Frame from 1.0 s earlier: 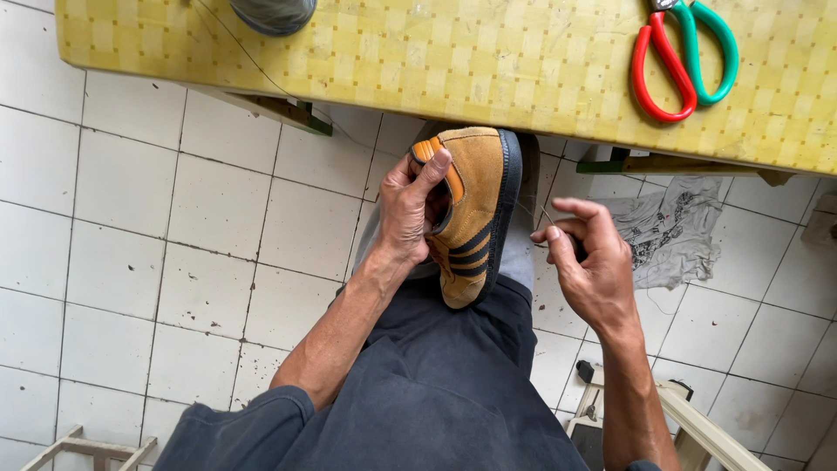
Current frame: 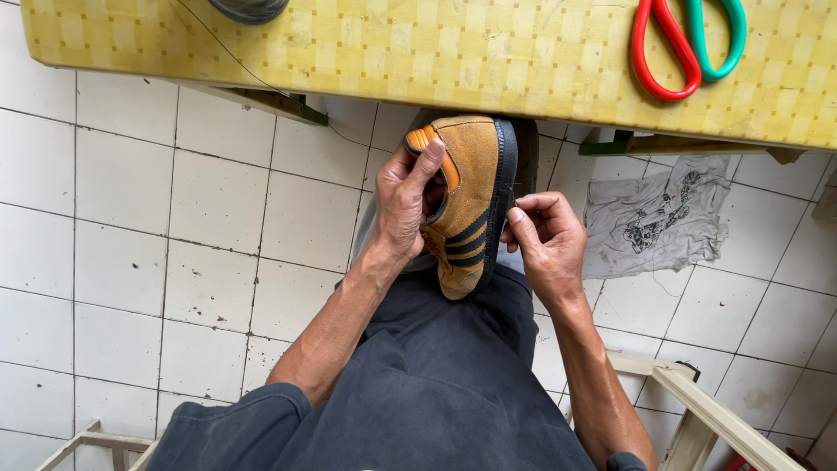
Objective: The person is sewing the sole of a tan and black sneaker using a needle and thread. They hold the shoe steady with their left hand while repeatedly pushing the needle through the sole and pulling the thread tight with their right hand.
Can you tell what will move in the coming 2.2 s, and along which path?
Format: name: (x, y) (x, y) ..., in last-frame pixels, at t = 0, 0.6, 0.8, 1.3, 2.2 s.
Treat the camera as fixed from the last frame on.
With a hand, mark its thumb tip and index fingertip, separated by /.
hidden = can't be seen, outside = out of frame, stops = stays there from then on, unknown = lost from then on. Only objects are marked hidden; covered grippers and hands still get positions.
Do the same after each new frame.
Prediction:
tan and black sneaker: (468, 204) (433, 207) (416, 210) (434, 234) (468, 311)
dark-handled sewing awl needle: (528, 222) (645, 254) (606, 293) (600, 288) (570, 260)
thin sewing thread: (515, 196) (537, 198) (527, 208) (494, 238) hidden
left hand: (447, 136)/(446, 156) (431, 202)/(435, 203) (416, 219)/(416, 217) (437, 233)/(433, 233) (467, 318)/(448, 326)
right hand: (517, 214)/(519, 207) (685, 221)/(688, 228) (619, 269)/(621, 277) (535, 225)/(513, 207) (520, 262)/(536, 260)

